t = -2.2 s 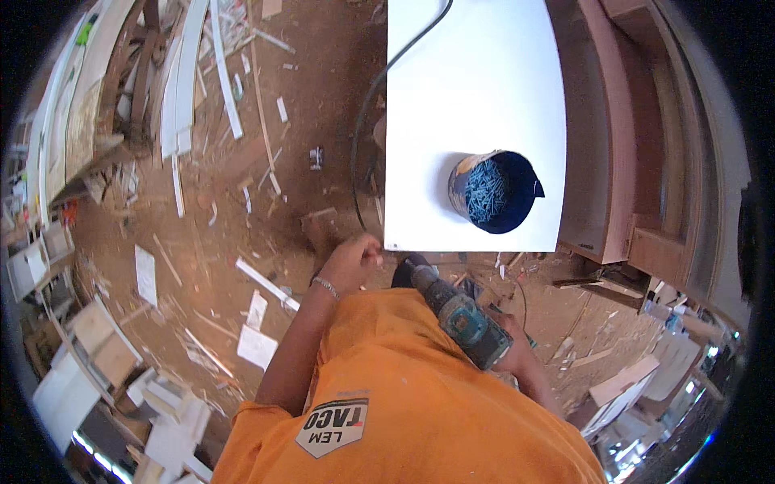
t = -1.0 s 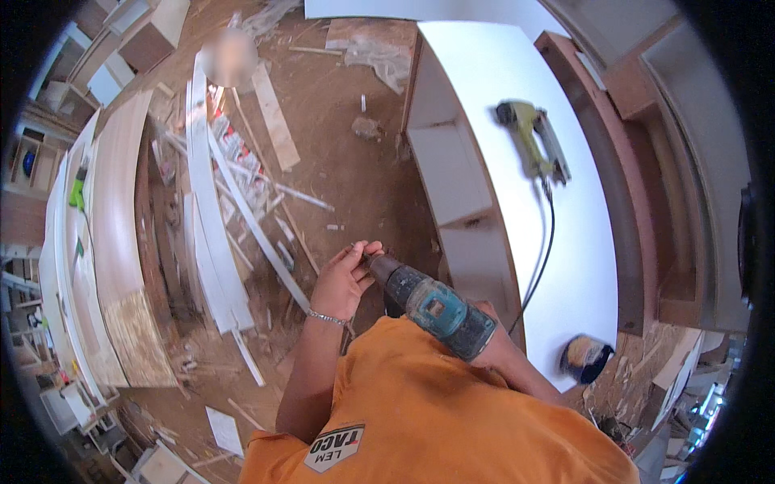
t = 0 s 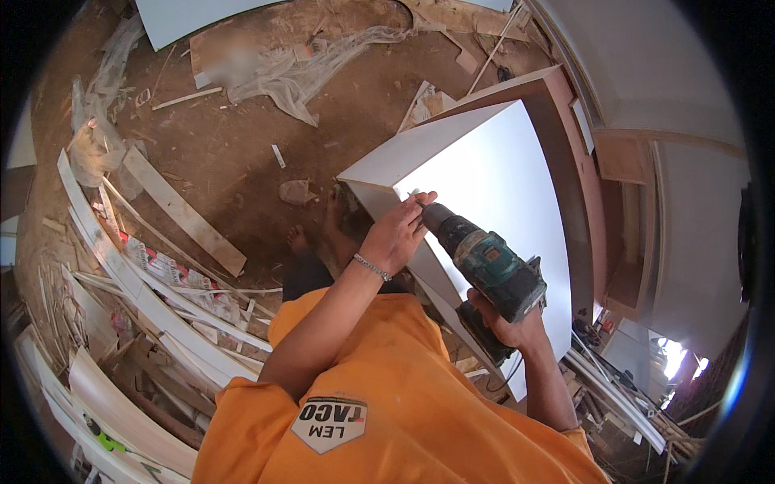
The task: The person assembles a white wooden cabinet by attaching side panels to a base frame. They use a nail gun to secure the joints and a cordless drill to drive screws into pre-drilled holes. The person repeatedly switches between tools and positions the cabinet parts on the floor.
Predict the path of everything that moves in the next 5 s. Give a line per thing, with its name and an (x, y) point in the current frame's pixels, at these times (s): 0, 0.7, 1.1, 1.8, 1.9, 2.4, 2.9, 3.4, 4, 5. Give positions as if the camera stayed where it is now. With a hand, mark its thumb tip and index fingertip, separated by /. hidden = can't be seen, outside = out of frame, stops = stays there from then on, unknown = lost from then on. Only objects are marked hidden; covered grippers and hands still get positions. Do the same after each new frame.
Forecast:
teal cordless drill: (490, 264) (488, 241) (484, 235) (479, 239) (481, 241) (479, 247) (467, 229) (449, 212) (431, 340) (474, 460)
small blue screw: (413, 195) (421, 216) (420, 217) (412, 210) (412, 210) (413, 216) (411, 210) (402, 206) hidden hidden
left hand: (423, 213)/(428, 202) (410, 196)/(422, 196) (409, 195)/(420, 196) (399, 197)/(402, 200) (399, 197)/(402, 199) (399, 193)/(401, 198) (399, 192)/(403, 200) (392, 192)/(397, 201) (403, 194)/(395, 179) (492, 356)/(481, 351)
right hand: (472, 296)/(479, 285) (489, 282)/(488, 267) (485, 282)/(482, 268) (483, 299)/(477, 271) (481, 304)/(478, 273) (476, 311)/(474, 277) (472, 284)/(472, 253) (458, 270)/(461, 241) (385, 358)/(403, 348) (448, 441)/(447, 436)

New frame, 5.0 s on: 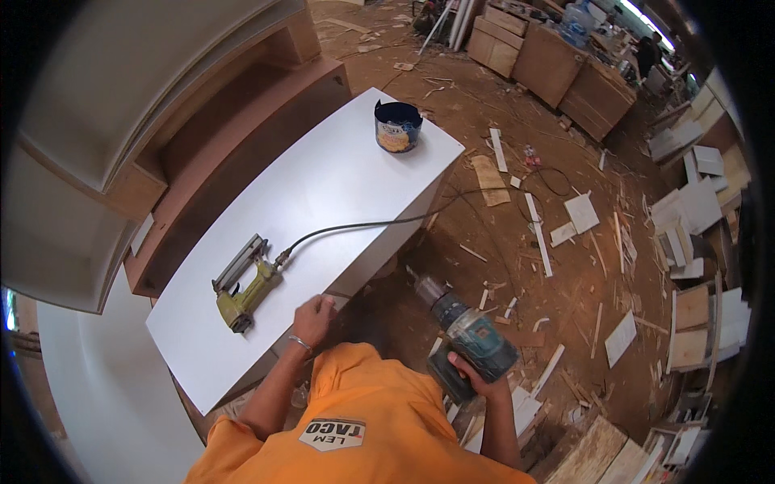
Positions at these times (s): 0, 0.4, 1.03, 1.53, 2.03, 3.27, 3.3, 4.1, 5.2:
teal cordless drill: (472, 335) (386, 168) (335, 152) (372, 159) stops
olive green nail gun: (246, 287) (246, 287) (249, 311) (489, 152) (532, 86) (473, 56) (473, 56) (439, 65) (429, 63)
left hand: (327, 295)/(329, 306) (305, 275)/(306, 285) (244, 323)/(250, 325) (496, 247)/(460, 218) (543, 114)/(531, 98) (369, 109)/(361, 112) (369, 108)/(362, 112) (378, 110)/(367, 124) (441, 154)/(422, 148)
right hand: (446, 356)/(454, 342) (375, 195)/(379, 182) (367, 174)/(364, 155) (568, 172)/(550, 188) (530, 113)/(519, 115) (479, 69)/(478, 71) (478, 70)/(478, 71) (452, 73)/(447, 74) (445, 67)/(437, 71)

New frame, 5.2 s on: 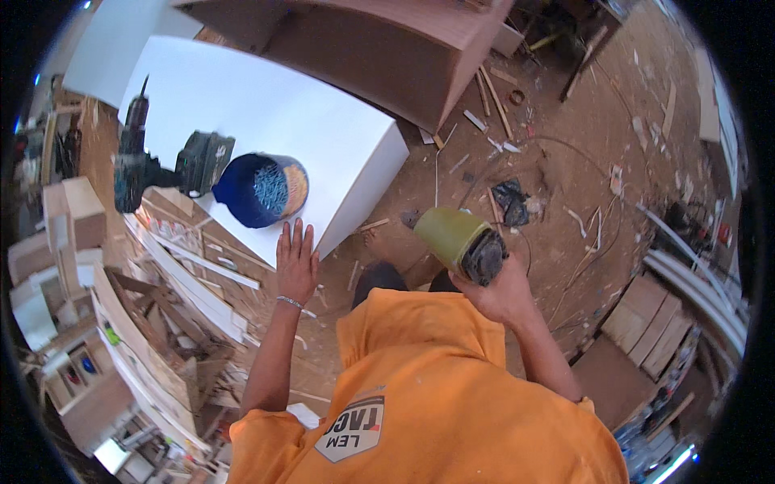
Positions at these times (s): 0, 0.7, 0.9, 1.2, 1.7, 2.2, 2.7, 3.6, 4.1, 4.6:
olive green nail gun: (458, 240) (364, 218) (368, 218) (369, 217) (366, 223) (367, 222) (359, 266) (359, 265) (470, 224) (518, 208)
left hand: (315, 252)/(309, 225) (322, 261)/(324, 237) (321, 261)/(322, 237) (322, 261)/(318, 236) (322, 261)/(318, 236) (298, 259)/(282, 235) (233, 210)/(225, 217) (223, 217)/(216, 223) (385, 140)/(372, 108) (373, 150)/(352, 140)
right hand: (451, 277)/(458, 255) (356, 248)/(372, 234) (360, 248)/(379, 235) (363, 249)/(378, 231) (355, 249)/(373, 239) (361, 258)/(375, 240) (357, 293)/(367, 279) (356, 294)/(375, 284) (466, 249)/(476, 248) (511, 223)/(514, 223)

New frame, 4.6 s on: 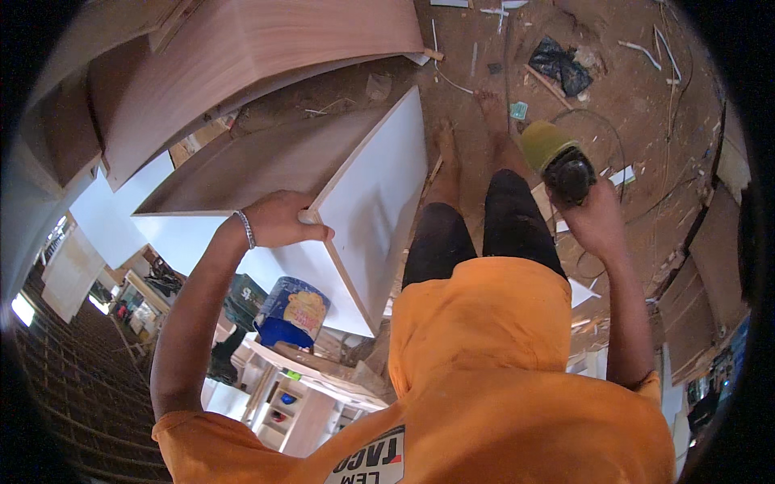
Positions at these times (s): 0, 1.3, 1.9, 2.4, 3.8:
olive green nail gun: (557, 160) (486, 192) (462, 209) (438, 223) (341, 308)
left hand: (330, 236)/(312, 221) (327, 234)/(316, 221) (320, 254)/(324, 218) (333, 234)/(327, 215) (326, 246)/(328, 226)
right hand: (554, 196)/(561, 183) (487, 222)/(491, 201) (463, 242)/(470, 199) (443, 253)/(447, 204) (338, 336)/(352, 273)

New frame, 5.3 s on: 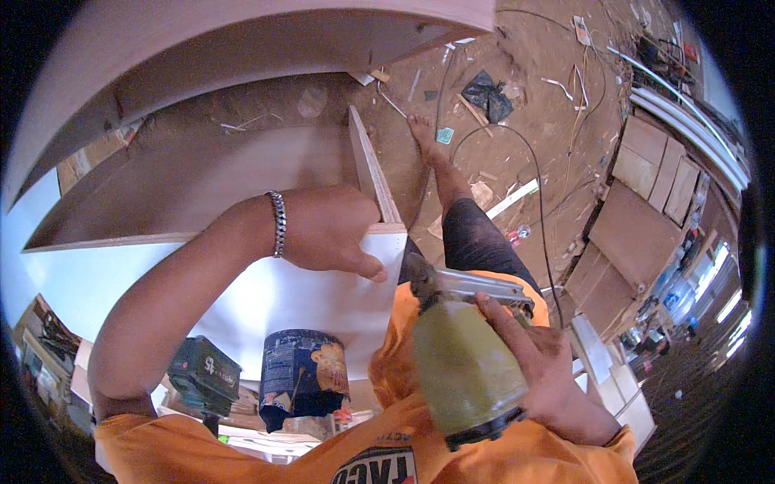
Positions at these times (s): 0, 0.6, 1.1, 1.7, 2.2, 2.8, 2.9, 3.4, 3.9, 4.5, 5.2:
teal cordless drill: (203, 387) (203, 387) (203, 387) (203, 387) (203, 387) (189, 441) (179, 439) hidden (512, 406) (568, 339) (457, 394)
olive green nail gun: (467, 357) (569, 276) (610, 261) (171, 278) (161, 286) stops
small blue screw: hidden hidden hidden hidden hidden (344, 414) (368, 434) (384, 415) (399, 396) (408, 355) (385, 342)
left hand: (379, 278)/(359, 250) (373, 246)/(345, 218) (370, 198)/(330, 194) (374, 415)/(368, 406) (293, 339)/(282, 331) (339, 420)/(337, 415) (368, 444)/(364, 434) (403, 419)/(399, 408) (399, 399)/(395, 392) (402, 360)/(405, 348) (382, 348)/(377, 333)
right hand: (473, 375)/(487, 299) (554, 314)/(564, 252) (605, 295)/(607, 240) (217, 291)/(164, 265) (211, 300)/(164, 290) (211, 408)/(170, 382) (210, 419)/(187, 393) outside (541, 417)/(514, 422) (572, 389)/(550, 371) (476, 436)/(455, 422)

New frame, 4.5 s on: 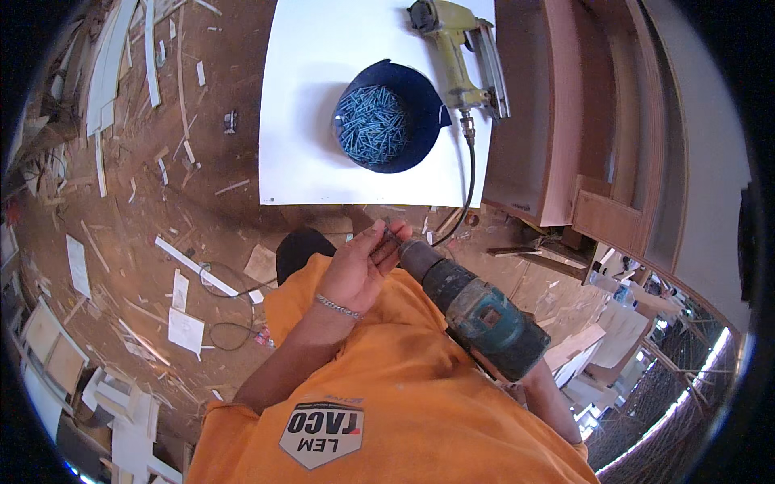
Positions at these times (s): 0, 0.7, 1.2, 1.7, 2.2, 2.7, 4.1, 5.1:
teal cordless drill: (482, 317) (404, 263) (407, 251) (391, 243) (381, 243) (349, 221) (403, 287) (477, 325)
small blue screw: (387, 230) (351, 207) (349, 202) (355, 206) (352, 205) (325, 198) hidden hidden
left hand: (377, 226)/(393, 225) (344, 206)/(366, 199) (343, 202)/(363, 197) (347, 203)/(360, 201) (345, 202)/(358, 199) (418, 297)/(411, 234) (393, 138)/(386, 130) (418, 228)/(412, 229)
right hand: (469, 354)/(471, 324) (420, 324)/(426, 289) (424, 330)/(424, 283) (416, 317)/(416, 270) (408, 313)/(410, 270) (400, 295)/(398, 265) (415, 314)/(418, 272) (448, 342)/(452, 315)

